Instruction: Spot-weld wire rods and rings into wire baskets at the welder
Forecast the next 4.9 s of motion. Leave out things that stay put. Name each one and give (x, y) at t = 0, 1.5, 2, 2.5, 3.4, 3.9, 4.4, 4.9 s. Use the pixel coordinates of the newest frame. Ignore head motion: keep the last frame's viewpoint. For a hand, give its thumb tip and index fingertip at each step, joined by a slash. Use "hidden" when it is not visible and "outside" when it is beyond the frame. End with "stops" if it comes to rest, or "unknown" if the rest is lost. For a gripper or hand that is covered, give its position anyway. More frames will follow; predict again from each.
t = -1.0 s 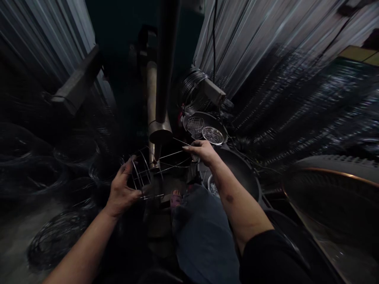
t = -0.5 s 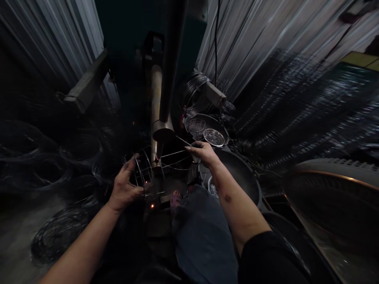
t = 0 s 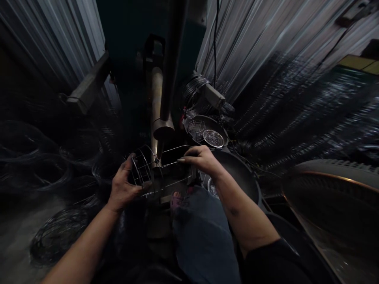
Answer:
wire basket frame with long loop: (148, 171) (151, 164) (151, 164) (146, 224) (145, 228) (141, 215) (151, 196) (152, 182)
left hand: (151, 180)/(133, 154) (152, 175)/(137, 151) (154, 175)/(141, 152) (137, 225)/(135, 213) unknown
right hand: (180, 159)/(183, 161) (180, 150)/(183, 149) (179, 149)/(183, 149) (164, 236)/(164, 232) (182, 208)/(181, 201) (164, 192)/(166, 188) (174, 172)/(175, 172) (173, 158)/(177, 161)

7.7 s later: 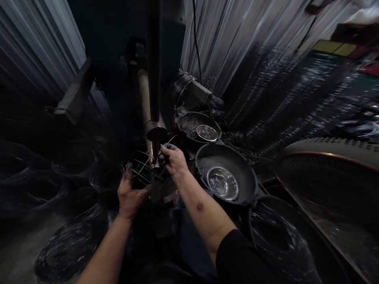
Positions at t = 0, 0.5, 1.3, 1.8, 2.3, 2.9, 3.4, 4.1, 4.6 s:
wire basket frame with long loop: (144, 170) (146, 169) (153, 220) (169, 261) (167, 248) (169, 242) (172, 241) (172, 241) (169, 241)
right hand: (160, 145)/(166, 147) (158, 145)/(164, 147) (129, 251)/(124, 242) (180, 208)/(169, 202) (170, 173)/(165, 172) (169, 161)/(166, 163) (170, 160)/(164, 158) (165, 161)/(164, 162) (164, 162)/(167, 159)

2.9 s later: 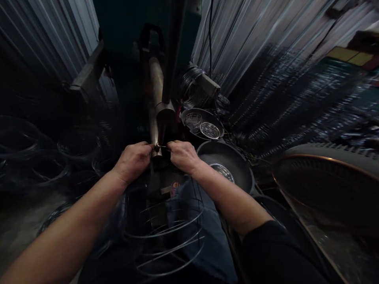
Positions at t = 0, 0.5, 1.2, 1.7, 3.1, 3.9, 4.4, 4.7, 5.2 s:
wire basket frame with long loop: (166, 221) (168, 221) (168, 221) (166, 219) (165, 231) hidden hidden hidden (153, 191)
left hand: (152, 151)/(156, 153) (152, 149)/(155, 153) (153, 151)/(154, 150) (141, 158)/(140, 153) (141, 217)/(147, 225) unknown
right hand: (172, 149)/(168, 151) (173, 148)/(167, 147) (168, 148)/(166, 149) (167, 149)/(170, 147) (187, 174)/(189, 173) (251, 202)/(253, 196) (212, 178)/(215, 174) (224, 177)/(224, 176) (226, 197)/(228, 197)

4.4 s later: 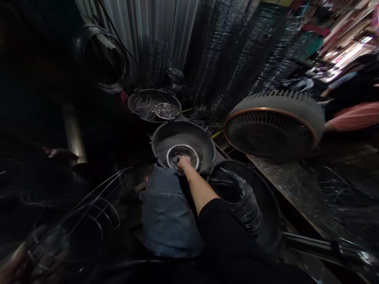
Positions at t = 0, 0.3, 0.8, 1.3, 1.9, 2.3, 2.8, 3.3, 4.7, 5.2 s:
wire basket frame with long loop: hidden hidden (64, 221) (31, 229) (27, 211) (12, 203) (13, 203) outside (56, 263) (58, 250)
small metal wire piece: hidden hidden (179, 182) (64, 201) (50, 181) (43, 167) (55, 165) (56, 163) hidden hidden
right hand: (175, 163)/(178, 157) (185, 158)/(186, 157) (176, 183)/(179, 182) (59, 206)/(76, 202) (44, 186)/(63, 184) (45, 169)/(56, 169) (56, 165)/(68, 162) (58, 158)/(65, 159) (138, 171)/(140, 170) (160, 164)/(162, 162)

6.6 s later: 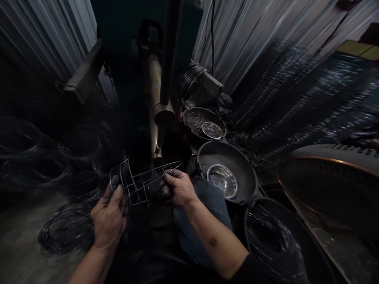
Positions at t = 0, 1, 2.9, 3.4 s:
wire basket frame with long loop: (135, 185) (132, 172) hidden hidden
small metal wire piece: (164, 173) (161, 158) hidden hidden
left hand: (124, 186)/(117, 178) (120, 163)/(118, 161) unknown
right hand: (165, 175)/(165, 175) (163, 157)/(164, 159) unknown

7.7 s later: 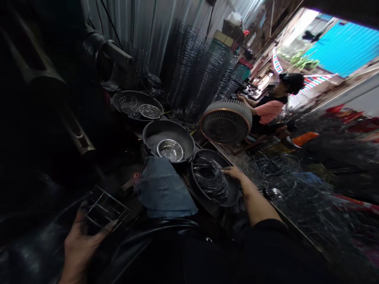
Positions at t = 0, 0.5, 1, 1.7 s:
small wire basket frame: (105, 210) (102, 204) (91, 192) (73, 170)
bent wire loop: (216, 174) (229, 158) (156, 127) (107, 134)
right hand: (221, 171)/(223, 172) (233, 164)/(239, 164) (164, 131)/(165, 128) (111, 131)/(121, 132)

